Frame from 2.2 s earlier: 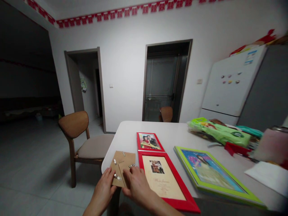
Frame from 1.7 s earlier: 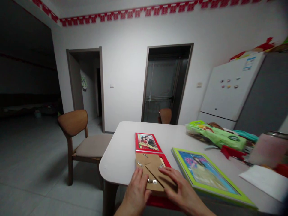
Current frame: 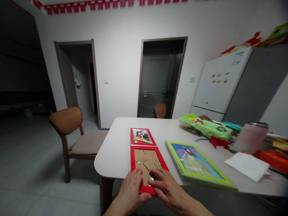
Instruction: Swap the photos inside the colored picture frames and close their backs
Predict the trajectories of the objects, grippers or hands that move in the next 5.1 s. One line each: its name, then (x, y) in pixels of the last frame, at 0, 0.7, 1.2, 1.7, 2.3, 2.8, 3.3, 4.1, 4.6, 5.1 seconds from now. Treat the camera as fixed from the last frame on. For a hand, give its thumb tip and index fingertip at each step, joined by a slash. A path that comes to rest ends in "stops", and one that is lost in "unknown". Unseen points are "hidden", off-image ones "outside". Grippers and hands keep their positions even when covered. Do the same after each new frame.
large red picture frame: (148, 167) (148, 169) (148, 170) (150, 169) (165, 159) (202, 148) (195, 154) stops
small red picture frame: (142, 136) (142, 136) (142, 136) (142, 136) (142, 136) (142, 136) (142, 136) (146, 146) (143, 161) (148, 163)
photo of couple in red dress and dark suit: (142, 136) (142, 136) (142, 136) (142, 136) (142, 136) (142, 136) (142, 136) (146, 145) (144, 160) hidden
left hand: (150, 200)/(144, 175) (149, 201)/(144, 175) (150, 204)/(142, 173) (155, 208)/(152, 180) (166, 169)/(158, 163) (191, 161)/(180, 149) (185, 169)/(184, 159) (144, 173)/(146, 179) unknown
right hand: (155, 188)/(148, 187) (141, 166)/(138, 166) (144, 154)/(143, 154) (149, 149)/(148, 152) (159, 166)/(152, 163) (212, 154)/(206, 145) (212, 158)/(205, 153) (146, 162)/(142, 153) (143, 183)/(138, 168) (161, 161)/(154, 158)

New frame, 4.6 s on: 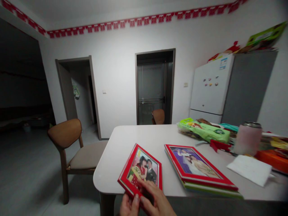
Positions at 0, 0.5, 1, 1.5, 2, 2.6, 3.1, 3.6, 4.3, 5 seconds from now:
small red picture frame: (142, 172) (147, 174) (147, 176) (147, 176) (147, 176) (146, 177) (146, 177) (146, 177) (149, 190) (148, 178)
small cardboard frame backing: hidden (146, 174) (145, 175) (144, 175) (142, 174) (141, 173) (139, 176) (140, 175) (140, 168) (111, 175)
photo of couple in red dress and dark suit: (144, 170) hidden hidden hidden hidden hidden hidden hidden hidden (147, 177)
right hand: (142, 197)/(137, 180) (160, 171)/(153, 168) (161, 177)/(159, 174) (157, 172)/(155, 174) (151, 179)/(146, 176) (141, 175)/(139, 175) (136, 164)/(136, 165) (141, 161)/(140, 158) (148, 174)/(145, 166) (159, 174)/(158, 167)

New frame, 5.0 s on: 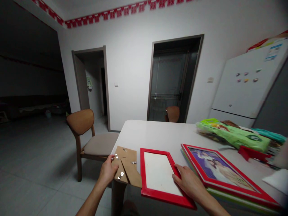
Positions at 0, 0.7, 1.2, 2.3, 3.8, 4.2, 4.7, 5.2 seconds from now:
photo of couple in red dress and dark suit: (161, 173) (160, 163) (139, 163) (145, 167) (164, 168) (161, 168) (161, 170) (163, 171)
left hand: (116, 165)/(116, 157) (177, 186)/(169, 163) (128, 165)/(127, 156) (137, 178)/(139, 165) (141, 168)/(137, 157) (154, 192)/(153, 174) (148, 197)/(147, 174) (115, 180)/(118, 168)
right hand: (175, 173)/(174, 165) (174, 163)/(175, 148) (178, 168)/(174, 158) (155, 166)/(156, 159) (173, 162)/(166, 156) (170, 162)/(165, 159) (169, 163)/(170, 161) (126, 180)/(128, 167)

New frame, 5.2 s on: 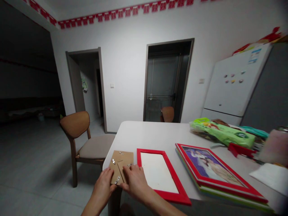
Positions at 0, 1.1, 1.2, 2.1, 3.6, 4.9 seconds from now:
small red picture frame: (159, 173) (155, 171) (156, 171) (157, 171) (157, 174) (159, 160)
small cardboard frame backing: (122, 167) (155, 170) (156, 170) (157, 171) (154, 172) (164, 159)
left hand: (111, 185)/(113, 171) (157, 194)/(152, 180) (160, 202)/(154, 182) (158, 198)/(152, 177) (158, 204)/(153, 182) (156, 184)/(154, 165)
right hand: (121, 184)/(123, 170) (165, 175)/(161, 169) (166, 170)/(162, 166) (167, 165)/(163, 166) (144, 166)/(144, 171) unknown

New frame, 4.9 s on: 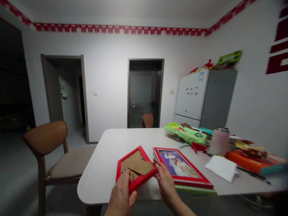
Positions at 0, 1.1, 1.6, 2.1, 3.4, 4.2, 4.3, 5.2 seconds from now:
large red picture frame: (179, 165) (179, 165) (151, 166) (134, 153) (133, 145) stops
small red picture frame: (136, 168) (179, 163) (150, 152) (133, 142) (130, 143) (147, 151) (155, 159) (143, 187)
small cardboard frame backing: (135, 166) hidden hidden hidden hidden hidden hidden (142, 185)
photo of couple in red dress and dark suit: hidden (179, 162) (149, 151) (133, 142) (131, 142) (142, 149) (150, 158) hidden
green picture frame: (194, 190) (194, 190) (152, 170) (135, 156) (134, 159) stops
left hand: (132, 194)/(132, 173) (174, 178)/(172, 167) unknown

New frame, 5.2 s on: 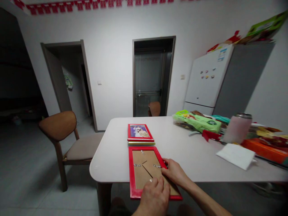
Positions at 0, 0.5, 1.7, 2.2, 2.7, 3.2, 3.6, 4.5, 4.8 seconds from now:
small red picture frame: (150, 170) (150, 171) (148, 171) (148, 170) (148, 170) (150, 175) (151, 175) (154, 167) (155, 166)
small cardboard frame backing: (149, 168) (149, 170) (145, 169) (146, 170) (146, 169) (146, 168) (126, 162) (111, 169) (111, 169)
photo of couple in red dress and dark suit: hidden hidden hidden hidden hidden hidden (151, 175) (152, 164) (142, 149)
left hand: (168, 193)/(170, 182) (137, 174)/(133, 157) (136, 173)/(131, 158) (136, 173)/(131, 158) (135, 174)/(131, 157) (137, 170)/(133, 156) (116, 156)/(117, 159) (149, 178)/(142, 159) (143, 167)/(145, 154)
right hand: (164, 168)/(158, 163) (161, 165)/(156, 164) (144, 177)/(142, 175) (139, 158)/(139, 158) (144, 155)/(143, 151) (152, 169)/(148, 164) (139, 160)/(138, 152) (163, 157)/(165, 147) (161, 156)/(164, 146)

